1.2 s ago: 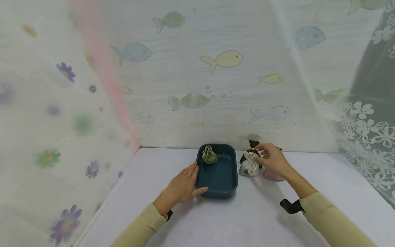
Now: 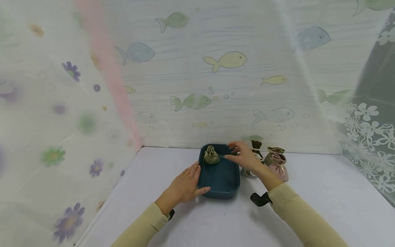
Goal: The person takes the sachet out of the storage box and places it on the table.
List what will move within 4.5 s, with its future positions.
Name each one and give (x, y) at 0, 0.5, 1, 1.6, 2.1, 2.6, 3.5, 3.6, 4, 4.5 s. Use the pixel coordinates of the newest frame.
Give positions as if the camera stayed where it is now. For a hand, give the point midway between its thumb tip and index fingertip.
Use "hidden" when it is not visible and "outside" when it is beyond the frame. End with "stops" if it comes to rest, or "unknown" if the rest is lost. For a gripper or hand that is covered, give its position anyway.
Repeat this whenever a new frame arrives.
olive green drawstring sachet: (212, 156) (212, 156) (211, 156) (211, 157) (211, 159) (211, 161) (235, 158) (242, 158) (261, 167) (264, 178)
right hand: (224, 150) (216, 155) (211, 154) (211, 155) (212, 157) (212, 152) (238, 148) (245, 149) (263, 156) (266, 169)

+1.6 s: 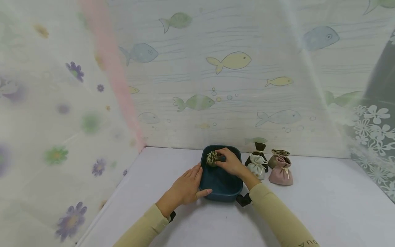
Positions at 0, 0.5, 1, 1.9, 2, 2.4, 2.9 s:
olive green drawstring sachet: (214, 158) (214, 161) (214, 163) (238, 160) (245, 160) (264, 170) (268, 182)
right hand: (213, 157) (214, 158) (214, 154) (241, 150) (248, 151) (266, 159) (269, 172)

